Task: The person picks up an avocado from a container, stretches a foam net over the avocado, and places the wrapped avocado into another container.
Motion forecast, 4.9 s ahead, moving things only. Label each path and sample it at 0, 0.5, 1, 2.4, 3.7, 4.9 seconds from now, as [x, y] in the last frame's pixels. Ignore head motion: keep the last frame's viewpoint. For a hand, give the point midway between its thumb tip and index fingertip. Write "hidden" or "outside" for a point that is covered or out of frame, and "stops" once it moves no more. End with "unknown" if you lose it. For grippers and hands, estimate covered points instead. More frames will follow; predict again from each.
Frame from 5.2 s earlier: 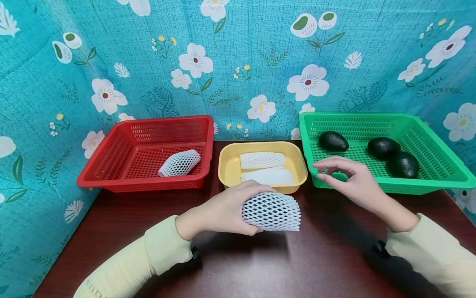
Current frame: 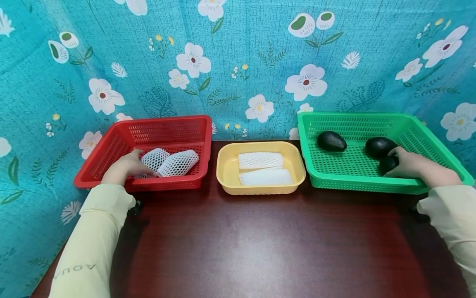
dark green avocado: hidden hidden [391, 157] [360, 161] [302, 207] [281, 228]
left hand: [152, 163] [152, 162] [151, 153] [194, 147] [240, 164] [257, 177]

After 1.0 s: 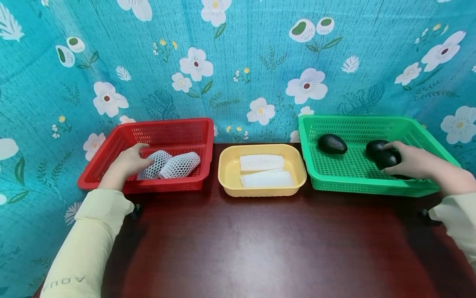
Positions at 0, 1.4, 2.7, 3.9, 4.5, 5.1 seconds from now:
dark green avocado: [391, 159] [360, 163] [303, 208] [282, 229] stops
left hand: [153, 154] [197, 149] [242, 165] [258, 179] stops
right hand: [389, 159] [352, 163] [296, 208] [278, 231] [274, 229] [274, 227]

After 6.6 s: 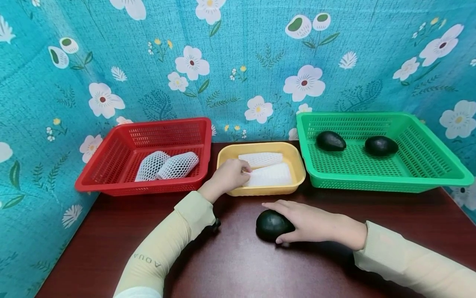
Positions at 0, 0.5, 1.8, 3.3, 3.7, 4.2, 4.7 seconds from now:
white foam net sleeve: [266, 174] [266, 173] [262, 166] [259, 190] [254, 205] [251, 203] [254, 199]
left hand: [254, 175] [255, 174] [247, 171] [255, 196] [262, 200] [252, 193] [241, 183]
right hand: [273, 223] [274, 223] [294, 184] [278, 199] [272, 204] [274, 211] [283, 217]

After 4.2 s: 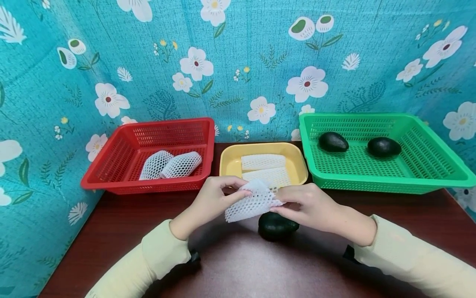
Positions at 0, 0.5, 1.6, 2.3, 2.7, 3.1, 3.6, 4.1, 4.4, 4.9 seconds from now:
white foam net sleeve: [254, 202] [257, 198] [257, 208] [258, 205] [261, 208] [259, 209] [258, 208] [254, 212] [251, 208] [242, 198]
left hand: [255, 192] [244, 183] [259, 199] [242, 187] [253, 197] [249, 202] [247, 201] [259, 205] [262, 209] [250, 201]
right hand: [276, 210] [286, 216] [280, 219] [287, 226] [286, 217] [287, 217] [287, 218] [276, 211] [273, 209] [274, 199]

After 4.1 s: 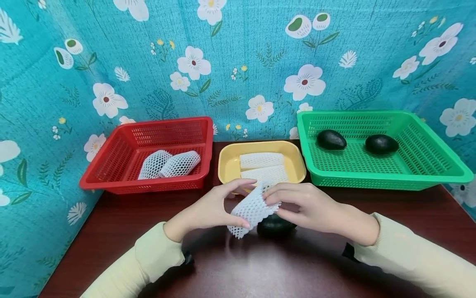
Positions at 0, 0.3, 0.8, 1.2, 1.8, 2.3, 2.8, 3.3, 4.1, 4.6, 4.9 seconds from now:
dark green avocado: [277, 224] [277, 224] [277, 224] [277, 224] [277, 224] [275, 223] [275, 223] [280, 217] [284, 202] [279, 204] [277, 202]
white foam net sleeve: [252, 209] [249, 206] [240, 196] [234, 196] [228, 203] [229, 205] [231, 205] [231, 204] [237, 210] [242, 208] [245, 204]
left hand: [257, 203] [260, 206] [248, 199] [240, 199] [233, 206] [234, 209] [236, 208] [236, 207] [242, 213] [247, 210] [249, 205]
right hand: [274, 209] [271, 207] [272, 197] [276, 202] [279, 220] [274, 223] [274, 225] [279, 218] [283, 204] [276, 206] [275, 205]

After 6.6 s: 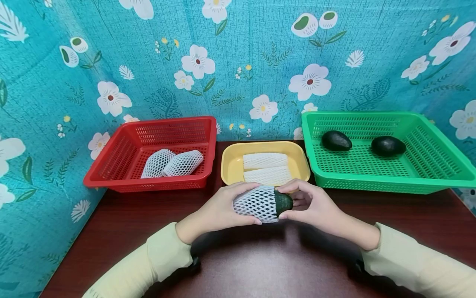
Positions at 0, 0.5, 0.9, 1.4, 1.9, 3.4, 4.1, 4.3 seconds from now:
dark green avocado: [269, 204] [266, 204] [264, 203] [267, 198] [263, 198] [259, 200] stops
left hand: [266, 204] [269, 207] [260, 203] [258, 198] [263, 198] stops
right hand: [283, 204] [283, 204] [282, 202] [288, 198] [289, 199] [290, 204] [290, 202] [294, 199]

